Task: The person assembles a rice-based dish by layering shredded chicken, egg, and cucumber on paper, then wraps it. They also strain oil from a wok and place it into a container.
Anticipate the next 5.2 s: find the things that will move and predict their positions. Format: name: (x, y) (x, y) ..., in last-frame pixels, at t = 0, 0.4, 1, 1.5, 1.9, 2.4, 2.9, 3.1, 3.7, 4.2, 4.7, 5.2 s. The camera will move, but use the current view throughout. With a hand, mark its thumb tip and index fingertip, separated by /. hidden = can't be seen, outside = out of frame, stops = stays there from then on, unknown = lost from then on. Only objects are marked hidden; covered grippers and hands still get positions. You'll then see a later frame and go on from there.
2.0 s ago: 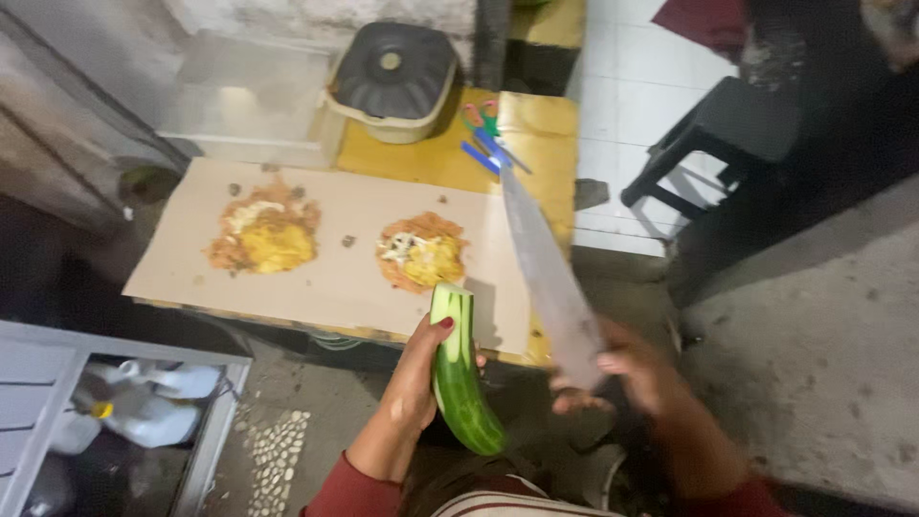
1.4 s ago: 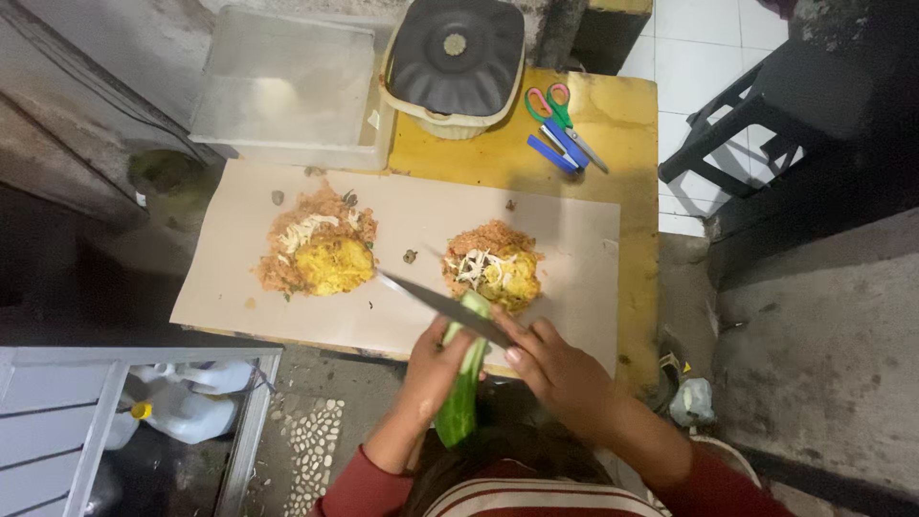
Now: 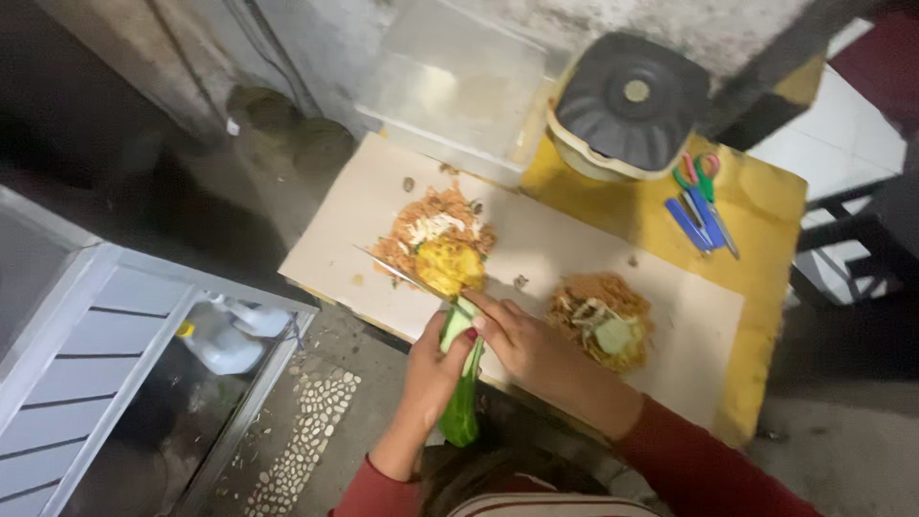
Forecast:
partly peeled green cucumber: (461, 376) (429, 364) (466, 311) (471, 210) (479, 177) (489, 130) (489, 130) (489, 130) (489, 130) (489, 130) hidden hidden
black-handled kitchen knife: (452, 302) (442, 241) (749, 264) (757, 276) stops
round cucumber slice: hidden (427, 244) (440, 251) (450, 258) stops
translucent plastic container lid: (459, 83) (459, 83) (459, 83) (465, 75) (480, 86) (478, 95) stops
left hand: (470, 328)/(461, 309) (425, 323)/(427, 302) (406, 242)/(438, 247) (405, 176)/(439, 167) (443, 145)/(459, 146) (490, 371)/(455, 334) (468, 333)/(443, 312) (475, 337)/(463, 326) (511, 353)/(496, 329) (544, 373)/(550, 396) (594, 345)/(592, 334) (609, 325)/(604, 324)
right hand: (483, 329)/(470, 297) (437, 224)/(432, 224) (717, 273)/(742, 275) (498, 136)/(493, 117) (518, 166)/(519, 158) (699, 331)/(698, 319) (490, 293)/(486, 262) (455, 275)/(456, 243) (639, 279)/(625, 267) (626, 273)/(620, 268) (614, 340)/(612, 335) (633, 425)/(632, 402)

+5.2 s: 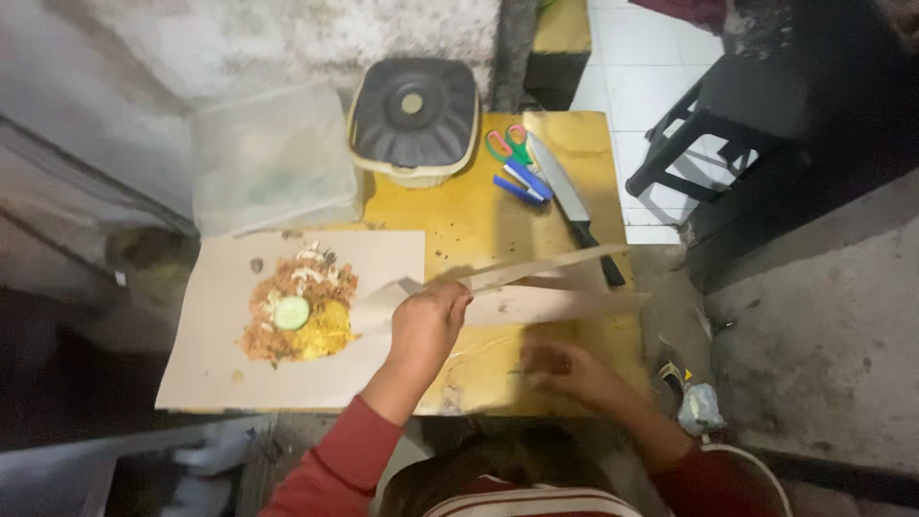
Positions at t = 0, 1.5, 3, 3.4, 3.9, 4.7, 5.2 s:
brown paper wrap with rice: (474, 299) (496, 312) (470, 292) (470, 341) (437, 304) (479, 273) (476, 222)
blue stapler: (521, 182) (521, 182) (521, 182) (521, 182) (508, 183) (509, 249) (502, 212)
left hand: (466, 297)/(463, 299) (495, 306)/(506, 293) (452, 328)/(453, 319) (430, 350)/(438, 329) (414, 312)/(414, 305) (468, 276)/(460, 261) (472, 221)/(466, 205)
right hand: (535, 374)/(530, 354) (517, 330)/(517, 320) (496, 341)/(475, 307) (529, 276)/(515, 270) (520, 197)/(518, 179) (522, 292)/(500, 238) (499, 235)/(509, 207)

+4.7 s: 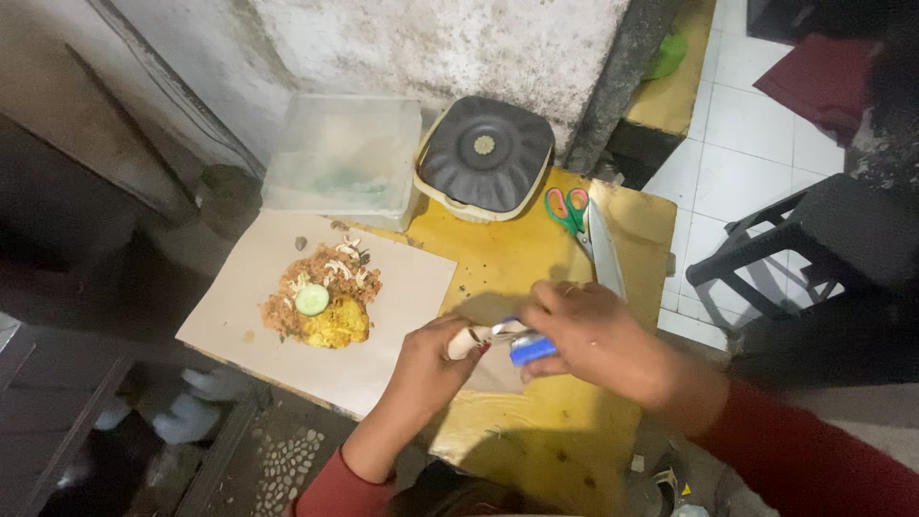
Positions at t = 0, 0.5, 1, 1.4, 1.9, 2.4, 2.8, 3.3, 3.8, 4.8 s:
brown paper wrap with rice: (491, 356) (511, 294) (491, 276) stops
brown paper wrap with rice: (319, 302) (319, 302) (319, 302) (358, 311) (363, 331) (341, 320) (342, 321) (337, 321) (360, 327) (356, 330)
round cucumber slice: (312, 299) (312, 299) (312, 299) (312, 299) (319, 322) (285, 315) hidden hidden hidden hidden
blue stapler: (528, 345) (539, 293) (563, 340) (581, 375) stops
left hand: (482, 348)/(480, 330) (509, 286)/(509, 270) (359, 265)/(354, 249) (255, 324)/(246, 323) (316, 379)/(324, 378) (340, 331)/(369, 349) (346, 314)/(370, 332) (338, 318)/(340, 314) (371, 312)/(378, 309) (348, 362)/(366, 355)
right hand: (529, 385)/(526, 324) (530, 311)/(550, 285) (520, 344)/(532, 306) (357, 237)/(361, 230) (405, 261)/(409, 248) (380, 299)/(368, 294) (366, 333)/(369, 321) (375, 401)/(387, 380) (384, 369)/(412, 333) (403, 355)/(418, 349)

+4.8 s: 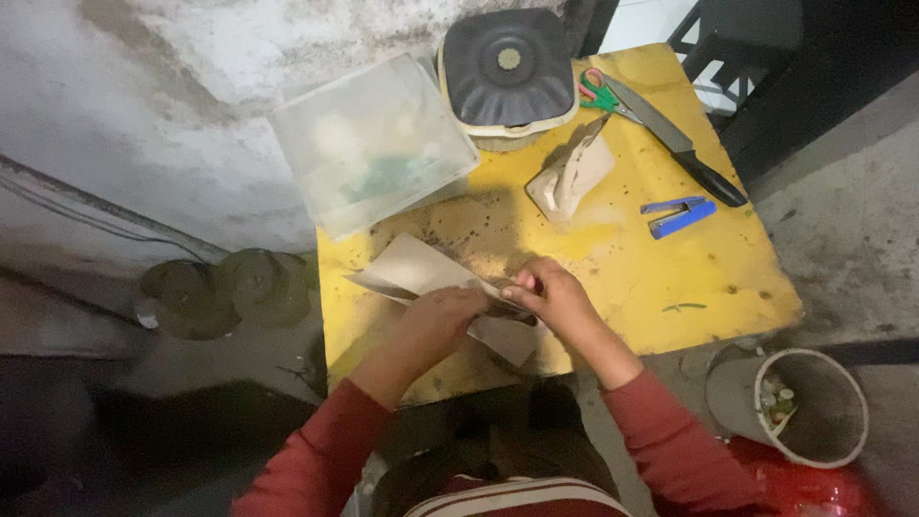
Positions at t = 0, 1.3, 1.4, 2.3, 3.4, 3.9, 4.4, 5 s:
brown paper wrap with rice: (462, 294) (512, 265) (509, 270) (609, 324) (567, 308) (569, 208) (560, 180) (560, 180)
blue stapler: (676, 215) (676, 215) (676, 215) (676, 215) (584, 294) (580, 236) stops
left hand: (473, 327)/(485, 310) (424, 324)/(433, 321) (436, 308)/(443, 300) (569, 330)/(571, 312) (533, 308)/(527, 290) (552, 232)/(541, 218) (504, 226)/(489, 213) outside
right hand: (510, 294)/(514, 284) (528, 315)/(558, 273) (540, 302)/(565, 257) (634, 317)/(599, 307) (582, 319)/(555, 290) (613, 264)/(605, 234) (573, 227)/(570, 207) outside

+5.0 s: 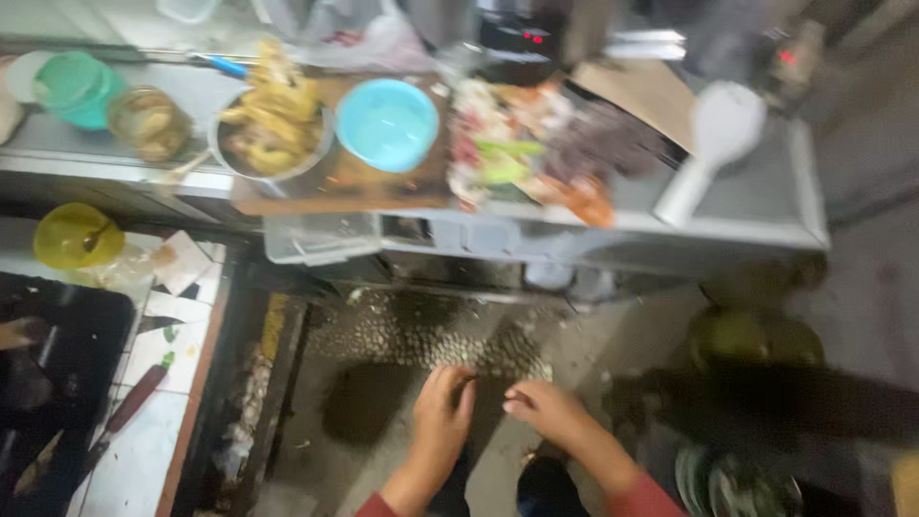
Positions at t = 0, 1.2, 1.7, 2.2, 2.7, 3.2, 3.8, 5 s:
thin white plastic bag: hidden hidden (472, 234) (460, 258) (549, 335) outside outside outside
left hand: (471, 384)/(468, 374) (429, 292)/(424, 275) (442, 303)/(440, 279) (441, 275)/(431, 264) (515, 373)/(520, 347) outside outside outside
right hand: (508, 406)/(513, 396) (449, 268)/(443, 267) (480, 229)/(483, 218) (475, 254)/(476, 249) (578, 364)/(592, 342) outside outside outside

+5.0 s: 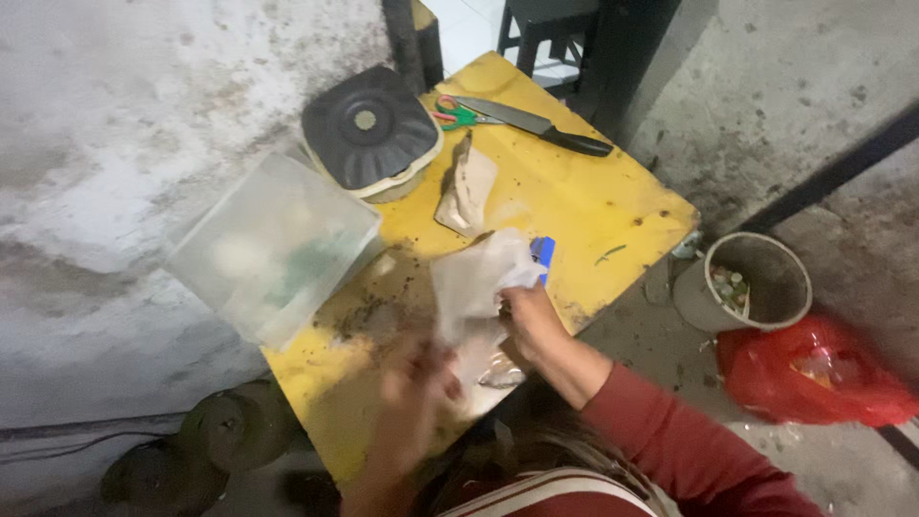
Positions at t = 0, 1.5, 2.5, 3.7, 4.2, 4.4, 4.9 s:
brown paper wrap with rice: (465, 190) (422, 270) (411, 285) (489, 95) (451, 119) (451, 123) (422, 109)
brown paper wrap with rice: (481, 294) (430, 295) (425, 326) (503, 141) (475, 143) (477, 145) (456, 132)
thin white plastic bag: (481, 294) (423, 280) (416, 305) (497, 113) (463, 123) (464, 127) (435, 113)
left hand: (444, 353)/(450, 345) (358, 288)/(345, 267) (364, 317)/(360, 301) (460, 65)/(443, 42) (410, 82)/(403, 81) (407, 82)/(395, 78) (402, 117)/(368, 100)
right hand: (501, 286)/(508, 264) (431, 273)/(422, 274) (469, 289)/(465, 296) (513, 49)/(513, 59) outside outside (463, 114)/(446, 68)

